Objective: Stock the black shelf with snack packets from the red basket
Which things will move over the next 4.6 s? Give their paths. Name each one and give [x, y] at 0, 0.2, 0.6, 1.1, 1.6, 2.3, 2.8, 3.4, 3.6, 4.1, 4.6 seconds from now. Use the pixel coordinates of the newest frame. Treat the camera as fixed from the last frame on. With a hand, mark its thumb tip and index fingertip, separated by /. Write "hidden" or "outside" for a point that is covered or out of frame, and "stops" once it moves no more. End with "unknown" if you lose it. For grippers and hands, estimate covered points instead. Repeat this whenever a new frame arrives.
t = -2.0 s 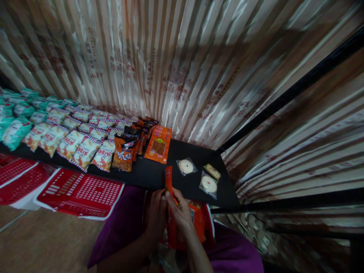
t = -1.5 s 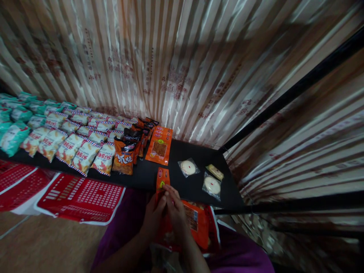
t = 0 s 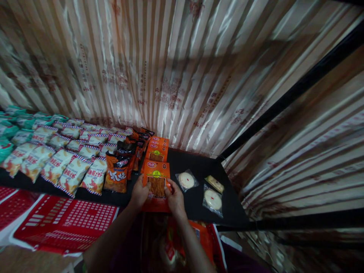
orange spicy-strip snack packet: [156, 186] [156, 181] [158, 173] [157, 167] stops
left hand: [151, 182]/[147, 174] [149, 177]/[147, 170] [151, 171]/[148, 164] [151, 165]/[152, 161] [152, 164]/[152, 160] [161, 160]/[161, 153] stops
right hand: [166, 187]/[166, 179] [166, 183]/[165, 177] [165, 175]/[164, 169] [164, 168]/[164, 163] [163, 166]/[163, 161] [163, 167]/[164, 162] [163, 167]/[164, 162] [164, 169]/[163, 164] [165, 169]/[164, 164] [163, 170]/[164, 164] [165, 168]/[165, 160]

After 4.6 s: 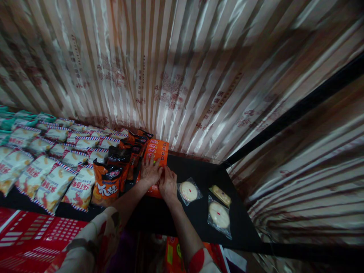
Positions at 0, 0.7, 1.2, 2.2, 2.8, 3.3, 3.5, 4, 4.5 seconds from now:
orange spicy-strip snack packet: [179, 256] [179, 256] [179, 256] [179, 256] [179, 256] [179, 256] [179, 256] outside outside
left hand: [161, 167]/[159, 159] [161, 167]/[159, 158] [161, 167]/[161, 159] [178, 232]/[185, 221] outside/[174, 269] outside/[175, 272] outside outside outside/[173, 264]
right hand: [164, 177]/[164, 167] [164, 176]/[162, 167] [165, 175]/[162, 167] [182, 235]/[174, 228] [181, 263]/[183, 235] [182, 262]/[183, 233] [183, 263]/[185, 233] [190, 251]/[189, 245] [190, 255]/[190, 248]

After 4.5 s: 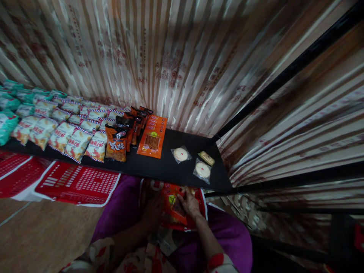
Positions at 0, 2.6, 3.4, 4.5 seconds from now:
orange spicy-strip snack packet: [179, 206] [172, 199] stops
left hand: [164, 212]/[168, 199] [164, 190]/[165, 190] [164, 187]/[165, 189] [168, 190]/[172, 187]

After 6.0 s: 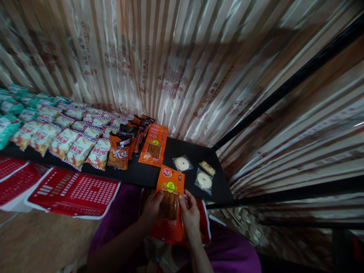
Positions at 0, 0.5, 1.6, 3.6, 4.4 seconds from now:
orange spicy-strip snack packet: [169, 204] [165, 201] [155, 183] [154, 157] [155, 155]
left hand: [165, 190]/[167, 192] [163, 188]/[164, 190] [153, 172]/[152, 170] [148, 155]/[147, 150] [156, 152]/[158, 147]
right hand: [182, 196]/[183, 190] [174, 195]/[174, 193] [165, 180]/[170, 172] [161, 156]/[162, 151] [161, 153]/[162, 149]

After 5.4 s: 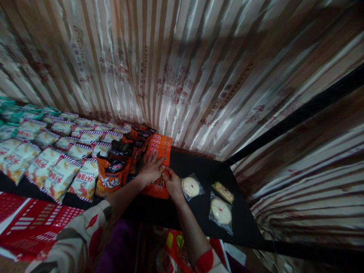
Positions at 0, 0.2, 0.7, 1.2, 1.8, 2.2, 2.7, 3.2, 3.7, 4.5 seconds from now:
right hand: [163, 173]/[163, 166] [164, 174]/[164, 167] [165, 177]/[166, 170] [164, 170]/[165, 163] [171, 161]/[171, 156] [177, 155]/[171, 153] [176, 154]/[170, 154] [177, 154]/[170, 155] [183, 157]/[178, 155] [172, 163]/[170, 159]

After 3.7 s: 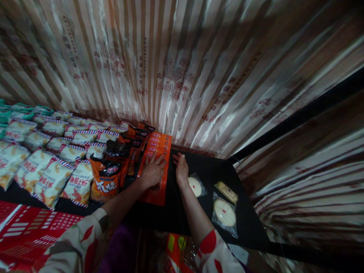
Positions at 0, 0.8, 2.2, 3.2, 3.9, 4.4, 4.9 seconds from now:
right hand: [184, 156]/[178, 153] [172, 163]/[170, 159] [169, 154]/[170, 155] [169, 153]/[170, 155] [168, 162]/[167, 158] stops

